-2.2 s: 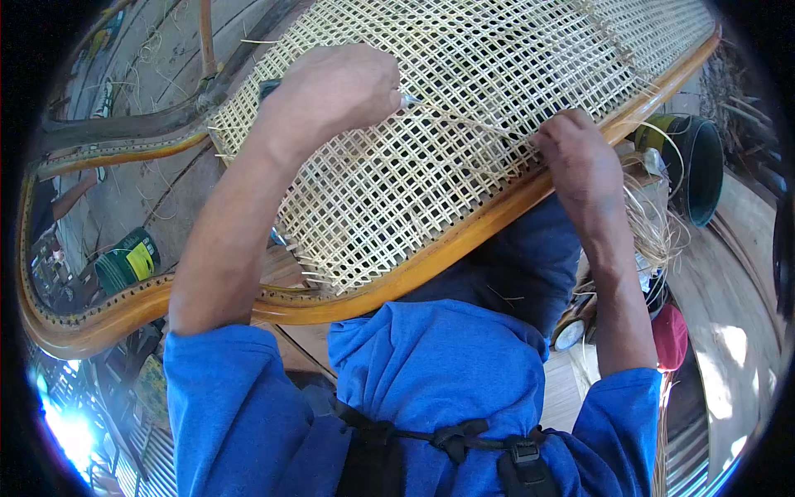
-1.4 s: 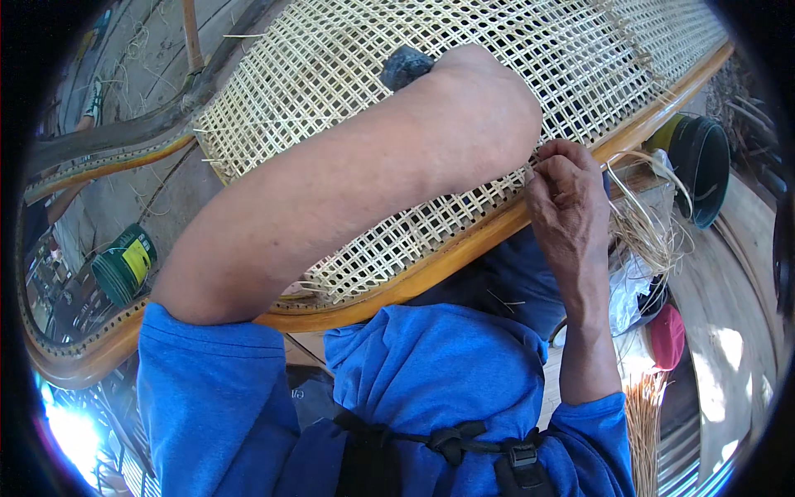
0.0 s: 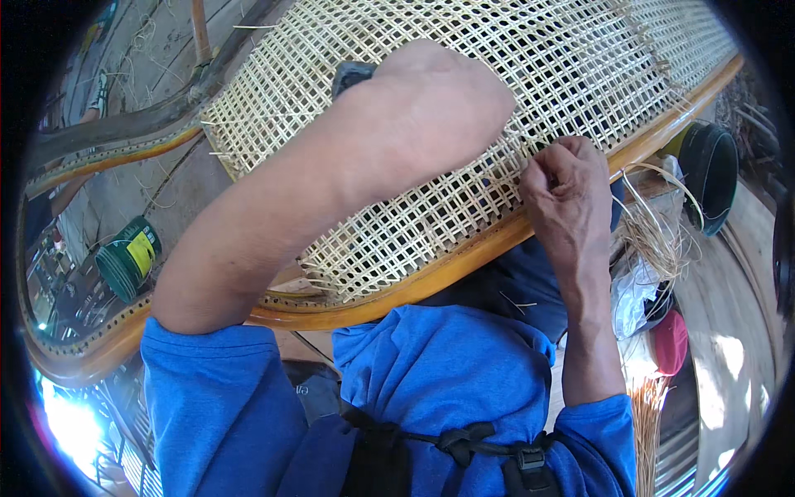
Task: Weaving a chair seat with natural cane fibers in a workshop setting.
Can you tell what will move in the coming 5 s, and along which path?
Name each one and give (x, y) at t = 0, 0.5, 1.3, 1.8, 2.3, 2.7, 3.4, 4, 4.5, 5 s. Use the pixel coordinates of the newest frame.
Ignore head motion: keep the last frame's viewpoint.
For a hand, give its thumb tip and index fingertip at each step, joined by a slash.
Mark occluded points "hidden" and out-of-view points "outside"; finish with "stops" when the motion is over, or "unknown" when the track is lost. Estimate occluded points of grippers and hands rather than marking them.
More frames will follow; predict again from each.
small knife with dark wrapped handle: (363, 80) (403, 67) (396, 82) (459, 118) (440, 116) (407, 93) (579, 350) (547, 318) (465, 314) (442, 294)
thin cane strand: (522, 149) (529, 148) (564, 159) (562, 161) (549, 158) (559, 162) (610, 343) (582, 325) (567, 310) (554, 301)
left hand: (480, 119)/(459, 110) (485, 130)/(475, 125) (465, 99)/(438, 74) (486, 139)/(441, 135) (468, 131)/(425, 143) (456, 109)/(415, 125) (581, 362)/(598, 322) (557, 346)/(545, 331) (486, 336)/(483, 322) (453, 309)/(447, 295)
right hand: (535, 166)/(539, 170) (532, 170)/(536, 171) (611, 180)/(617, 173) (597, 188)/(596, 186) (601, 188)/(607, 198) (627, 204)/(626, 207) (647, 346)/(648, 338) (627, 312)/(623, 309) (637, 297)/(636, 290) (653, 302)/(653, 296)

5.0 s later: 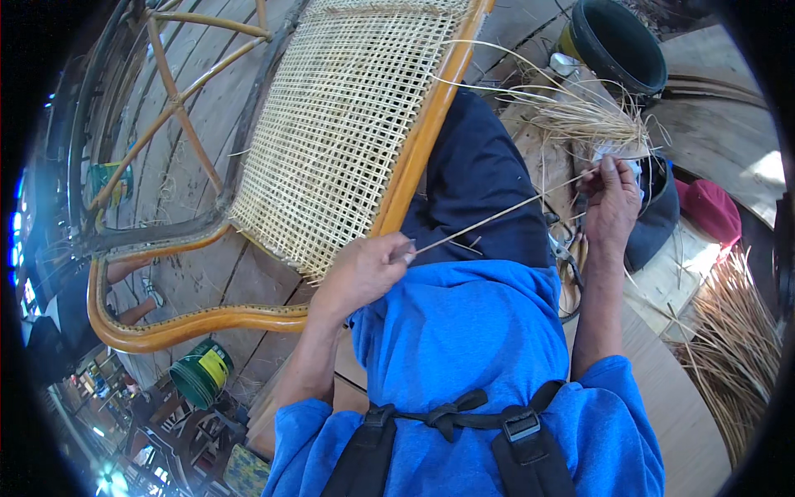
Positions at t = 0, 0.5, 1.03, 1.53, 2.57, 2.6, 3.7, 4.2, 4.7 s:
small knife with dark wrapped handle: (397, 255) (435, 259) (428, 224) (439, 235) (496, 224) (498, 223) (318, 282) (321, 306) (393, 277)
thin cane strand: (497, 215) (505, 242) (461, 201) (487, 195) (529, 215) (529, 217) (408, 222) (428, 236) (420, 262)
left hand: (410, 261)/(407, 257) (454, 249)/(450, 232) (448, 214)/(457, 214) (453, 229)/(455, 225) (509, 232)/(505, 227) (511, 234)/(506, 229) (315, 242)/(319, 239) (325, 272)/(331, 270) (404, 272)/(405, 277)
right hand: (612, 159)/(610, 156) (645, 143)/(629, 120) (473, 190)/(471, 180) (544, 149)/(536, 140) (540, 239)/(548, 225) (534, 241)/(543, 224) (508, 208)/(511, 206) (548, 187)/(537, 185) (456, 255)/(436, 247)

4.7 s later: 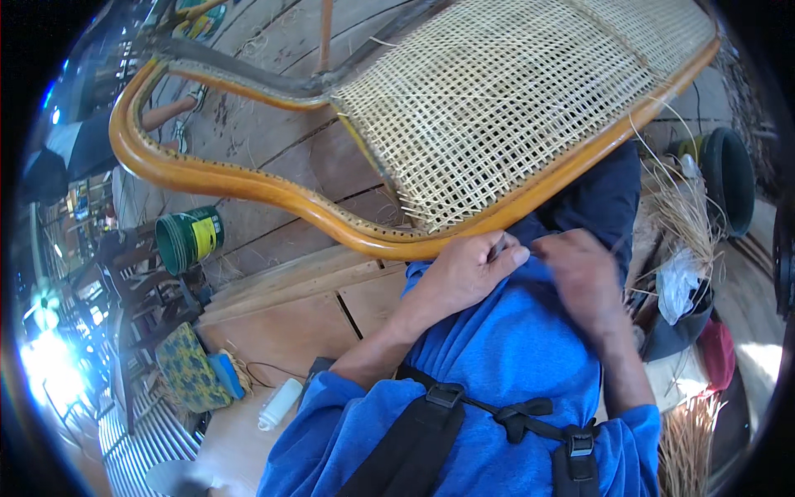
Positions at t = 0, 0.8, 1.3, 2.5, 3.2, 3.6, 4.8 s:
small knife with dark wrapped handle: (497, 251) (378, 151) (495, 166) (454, 143) (377, 127) (436, 126) (402, 124)
thin cane strand: (532, 252) (495, 180) (549, 163) (530, 188) (488, 158) (514, 185) (502, 165)
left hand: (516, 253)/(503, 257) (392, 162)/(383, 162) (501, 172)/(500, 162) (495, 169)/(487, 171) (465, 151)/(434, 147) (487, 162)/(480, 162) (468, 148)/(459, 143)
right hand: (566, 265)/(555, 248) (574, 199)/(578, 196) (568, 202)/(564, 195) (538, 188)/(544, 199) (493, 171)/(499, 164) (516, 191)/(521, 193) (520, 177)/(520, 171)

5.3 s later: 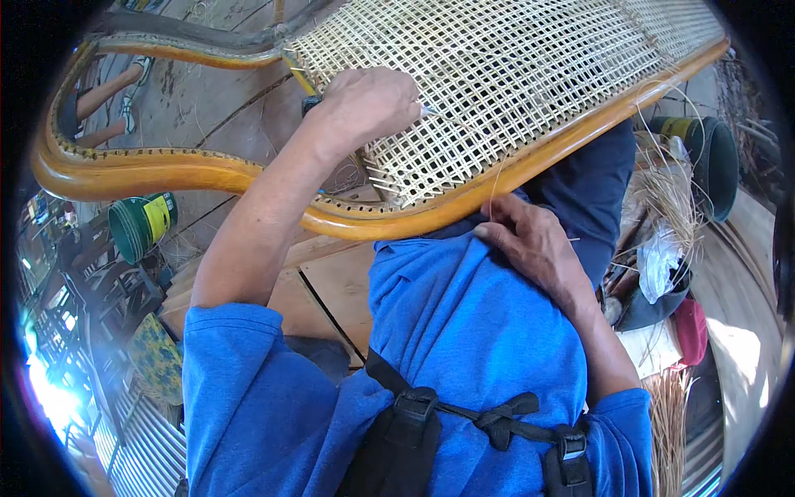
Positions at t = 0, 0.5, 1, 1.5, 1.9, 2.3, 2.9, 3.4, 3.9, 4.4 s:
small knife with dark wrapped handle: (368, 108) (319, 103) (264, 124) (269, 248) (351, 239) (520, 251) (545, 136) (531, 121) (556, 113) (499, 76)
thin cane strand: (484, 139) (483, 137) (425, 133) (437, 125) (542, 140) (534, 136) (584, 147) (554, 127) (580, 142) (586, 152)
wooden chair with woven cane seat: (437, 89) (437, 89) (437, 89) (438, 86) (496, 96) (505, 90) stops
left hand: (418, 110)/(393, 111) (371, 97)/(346, 99) (297, 108)/(277, 109) (281, 212)/(276, 197) (385, 227)/(372, 217) (527, 245)/(510, 226) (547, 151)/(524, 144) (542, 142)/(509, 129) (552, 119)/(518, 112) (553, 119)/(545, 119)
right hand: (492, 224)/(500, 216) (567, 168)/(572, 171) (529, 145)/(545, 145) (559, 152)/(563, 157) (637, 159)/(637, 164) (635, 158)/(635, 167) (623, 153)/(627, 158) (585, 118)/(563, 118) (605, 157)/(604, 158) (597, 163)/(598, 169)

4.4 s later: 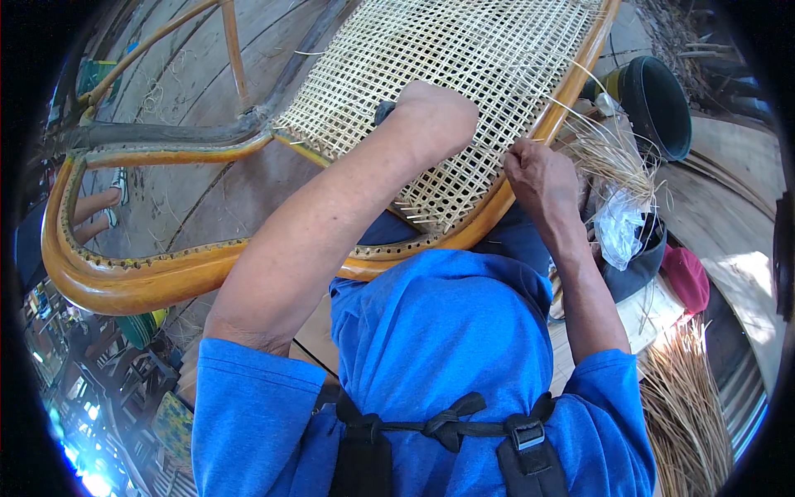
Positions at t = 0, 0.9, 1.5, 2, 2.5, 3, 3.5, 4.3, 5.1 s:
small knife with dark wrapped handle: (388, 113) (406, 115) (327, 115) (387, 124) (388, 124) (387, 129) (359, 123) (415, 143) (420, 136)
thin cane strand: (493, 150) (501, 154) (455, 119) (473, 155) (472, 147) (475, 146) (458, 135) (479, 147) (465, 145)
left hand: (447, 133)/(444, 135) (460, 138)/(458, 138) (430, 128)/(411, 126) (443, 139)/(442, 139) (447, 142)/(447, 140) (450, 146)/(445, 144) (426, 134)/(419, 128) (452, 140)/(430, 135) (429, 150)/(405, 152)
right hand: (508, 156)/(515, 161) (513, 160)/(518, 168) (475, 120)/(480, 110) (477, 159)/(485, 164) (481, 153)/(487, 159) (484, 152)/(495, 161) (482, 144)/(483, 137) (501, 151)/(511, 143) (499, 143)/(501, 140)

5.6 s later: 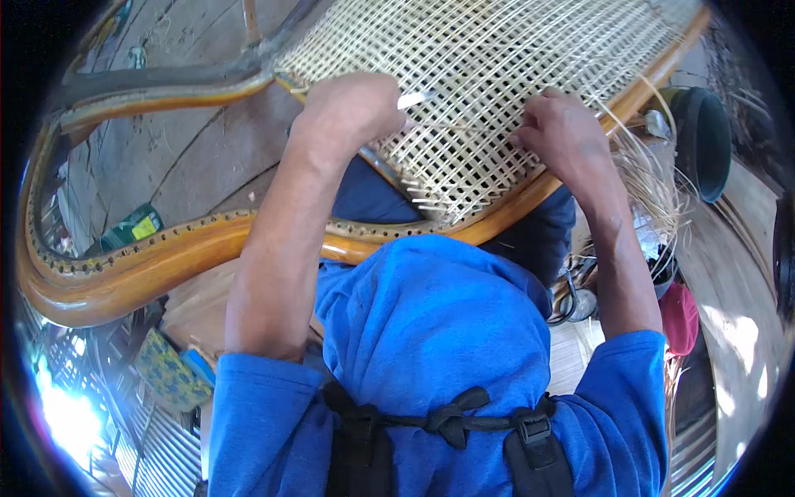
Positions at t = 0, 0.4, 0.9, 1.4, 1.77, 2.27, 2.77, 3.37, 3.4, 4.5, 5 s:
small knife with dark wrapped handle: (397, 102) (441, 64) (471, 112) (463, 116) (461, 119) (463, 114) (443, 101) (482, 101) (478, 102) (390, 66) (377, 75)
thin cane strand: (462, 128) (513, 138) (533, 139) (527, 140) (530, 138) (530, 136) (473, 131) (500, 134) (499, 134) (491, 127) (476, 132)
left hand: (404, 125)/(378, 117) (448, 94)/(405, 88) (487, 132)/(450, 132) (476, 134)/(443, 137) (470, 134)/(445, 142) (471, 133)/(438, 134) (441, 124)/(416, 113) (477, 114)/(455, 106) (475, 110)/(454, 105) (454, 108)/(444, 92) (440, 107)/(443, 103)
right hand: (522, 131)/(534, 124) (602, 156)/(606, 139) (578, 147)/(581, 145) (577, 142)/(579, 144) (575, 143)/(581, 146) (579, 129)/(579, 134) (483, 143)/(484, 137) (508, 141)/(514, 148) (508, 141)/(515, 149) (510, 113)/(523, 115) (488, 132)/(492, 139)

